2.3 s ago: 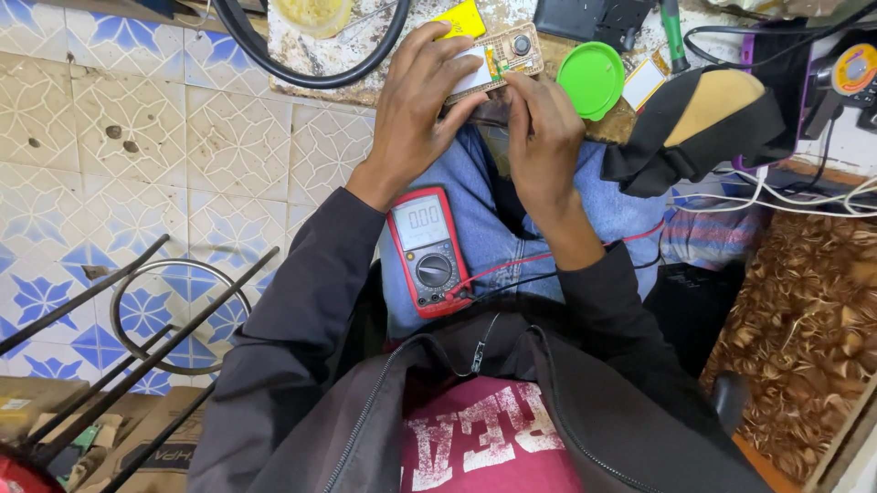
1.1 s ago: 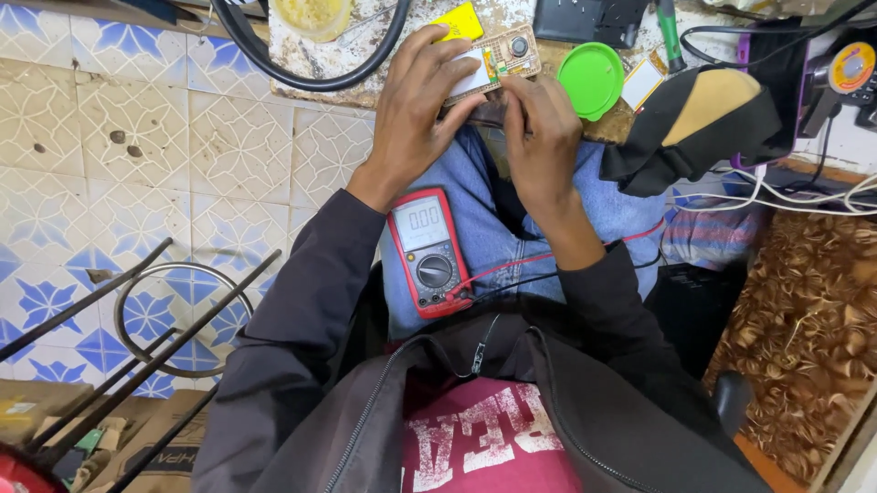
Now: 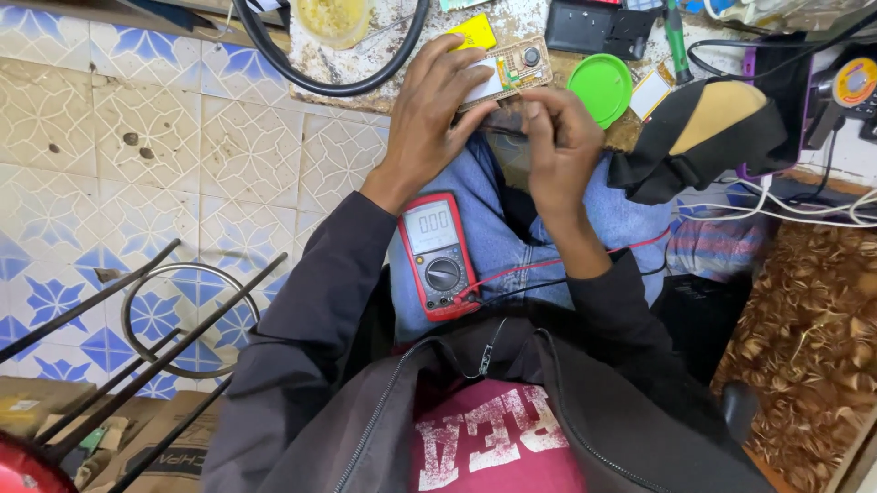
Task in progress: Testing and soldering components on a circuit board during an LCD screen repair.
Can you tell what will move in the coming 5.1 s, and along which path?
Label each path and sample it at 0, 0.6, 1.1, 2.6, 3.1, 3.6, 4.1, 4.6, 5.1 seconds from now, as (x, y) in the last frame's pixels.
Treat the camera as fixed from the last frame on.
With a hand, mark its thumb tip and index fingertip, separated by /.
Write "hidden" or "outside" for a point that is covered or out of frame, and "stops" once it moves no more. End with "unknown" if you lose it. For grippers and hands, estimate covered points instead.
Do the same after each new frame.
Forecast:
solder wire spool with orange label: (852, 84) (852, 84) (852, 84) (852, 84) (852, 84) (852, 84) (869, 110) outside outside
left hand: (496, 100)/(489, 72) (473, 96)/(472, 54) (484, 98)/(478, 44) (505, 91)/(497, 51) (598, 167)/(612, 148) (819, 124)/(838, 116) (831, 125)/outside (817, 70)/(873, 43) outside
right hand: (540, 102)/(526, 95) outside (449, 27)/(436, 30) (693, 366)/(705, 380) unknown

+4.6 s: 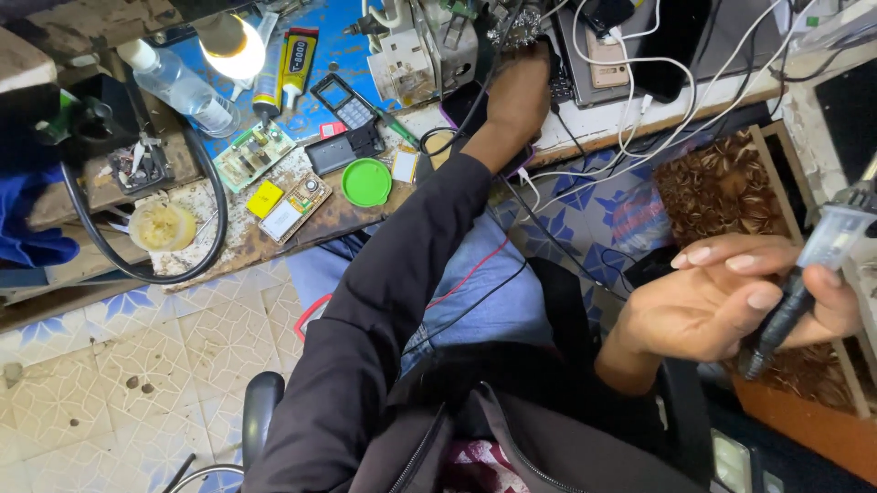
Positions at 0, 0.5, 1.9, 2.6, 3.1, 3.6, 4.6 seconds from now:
soldering iron: (826, 246) (813, 228) (404, 168) (405, 177) stops
solder wire spool with orange label: (548, 114) (560, 130) (244, 245) (218, 249) (216, 248) (215, 247) (182, 243)
left hand: (524, 88)/(542, 57) (557, 142)/(572, 107) (262, 224)/(245, 225) (240, 229)/(227, 235) (241, 229)/(227, 234) (239, 231)/(225, 234) (204, 226)/(160, 233)
right hand: (768, 280)/(798, 271) (757, 283)/(783, 268) (434, 166)/(416, 162) (434, 162)/(414, 171) stops

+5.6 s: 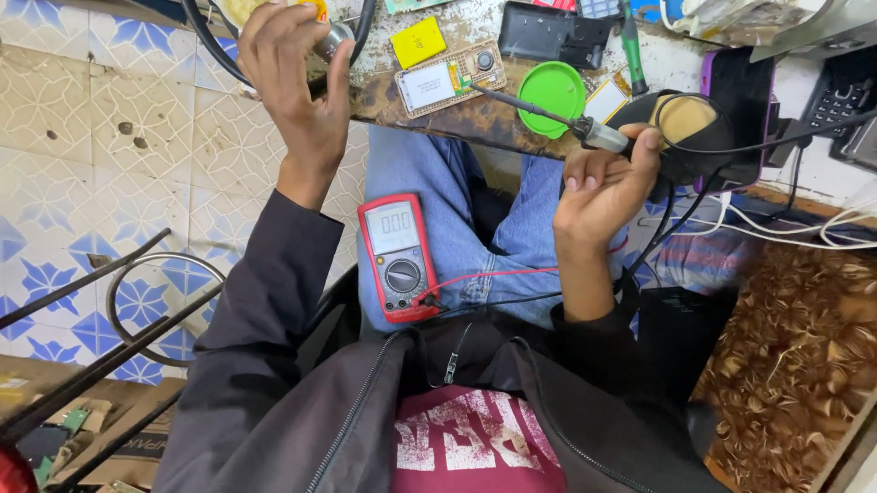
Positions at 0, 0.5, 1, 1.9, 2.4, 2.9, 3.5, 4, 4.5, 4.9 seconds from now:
soldering iron: (604, 137) (606, 131) (597, 130) (552, 146) (548, 145) (550, 146) (548, 146) (537, 152) (533, 153) (531, 155)
left hand: (345, 33)/(323, 29) (458, 95)/(445, 67) (449, 94)/(430, 63) (452, 95)/(438, 56) (455, 97)/(438, 63) stops
right hand: (657, 141)/(621, 135) (657, 139)/(628, 137) (640, 139)/(620, 143) (578, 160)/(580, 155) (573, 166)/(578, 158) (576, 165)/(579, 157) (573, 164)/(577, 156) (557, 172)/(564, 162) (551, 176)/(556, 163) (549, 179)/(554, 167)

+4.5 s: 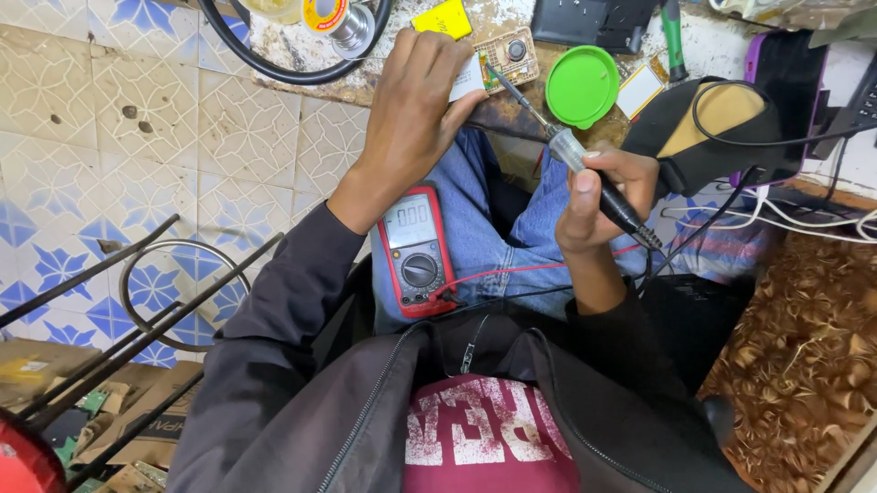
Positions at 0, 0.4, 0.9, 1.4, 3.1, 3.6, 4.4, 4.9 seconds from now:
soldering iron: (569, 149) (566, 152) (569, 156) (568, 158) (596, 150) (591, 151) outside (605, 153)
white-backed LCD screen: (467, 78) (468, 78) (469, 78) (469, 78) outside hidden hidden hidden
left hand: (486, 90)/(471, 51) (486, 91)/(471, 52) (488, 89)/(473, 49) (487, 90)/(473, 50) outside unknown
right hand: (589, 175)/(592, 160) (587, 178)/(590, 164) (587, 181)/(591, 169) (587, 184)/(589, 173) (610, 180)/(607, 163) (606, 181)/(607, 164) (802, 202)/outside (613, 172)/(630, 154)

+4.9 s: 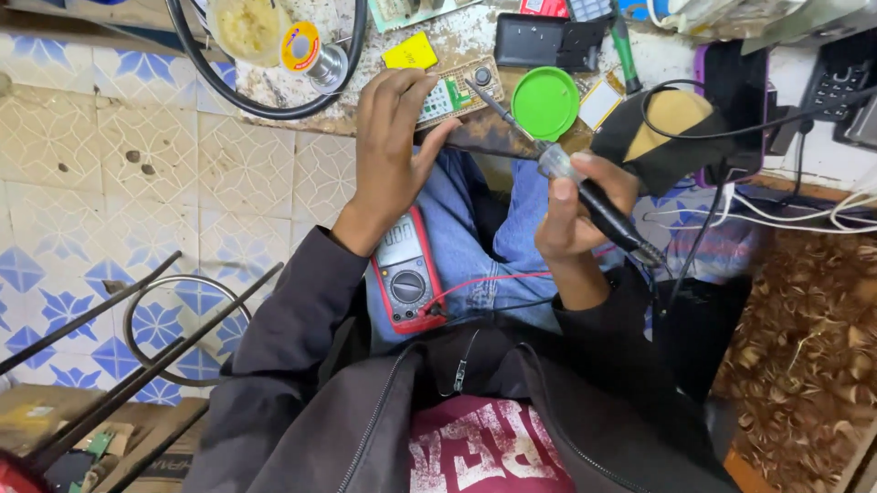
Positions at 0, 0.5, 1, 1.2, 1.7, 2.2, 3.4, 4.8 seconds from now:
soldering iron: (558, 166) (570, 154) (553, 160) (549, 160) (547, 161) (547, 161) (552, 155) (557, 146)
left hand: (455, 114)/(435, 76) (471, 129)/(445, 92) stops
right hand: (566, 183)/(581, 165) (584, 167)/(590, 155) (561, 177)/(573, 168) (557, 178)/(570, 168) (552, 181)/(568, 171) (554, 180)/(569, 171) (561, 172)/(575, 163) (571, 160)/(579, 150)

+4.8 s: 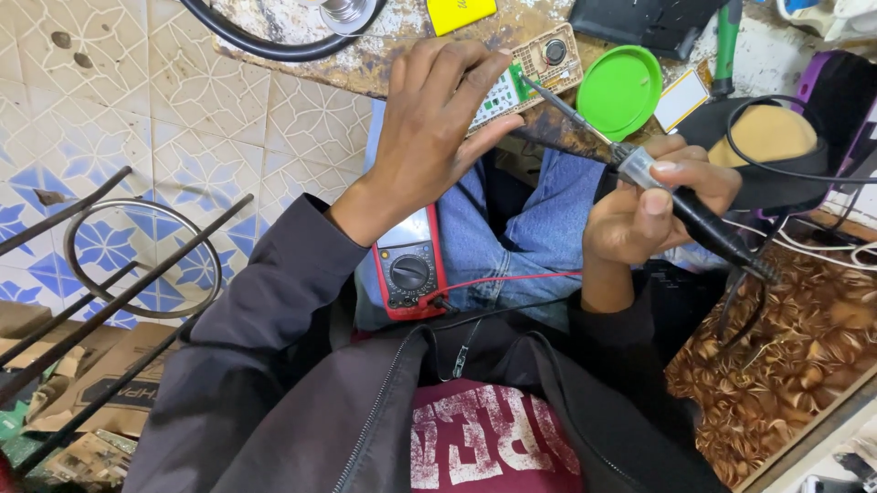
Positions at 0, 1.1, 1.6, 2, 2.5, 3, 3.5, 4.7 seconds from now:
soldering iron: (639, 166) (676, 163) outside outside outside (633, 186) (605, 177) (606, 178)
left hand: (522, 113)/(505, 59) (520, 112)/(502, 59) (517, 109)/(504, 55) (515, 109)/(505, 56) (518, 107)/(509, 53) (526, 108)/(519, 48) (525, 106)/(519, 44) (524, 105)/(511, 61)
right hand: (656, 190)/(662, 175) (709, 189)/(708, 175) outside outside outside (631, 214)/(631, 191) (600, 211)/(601, 185) (603, 213)/(604, 187)

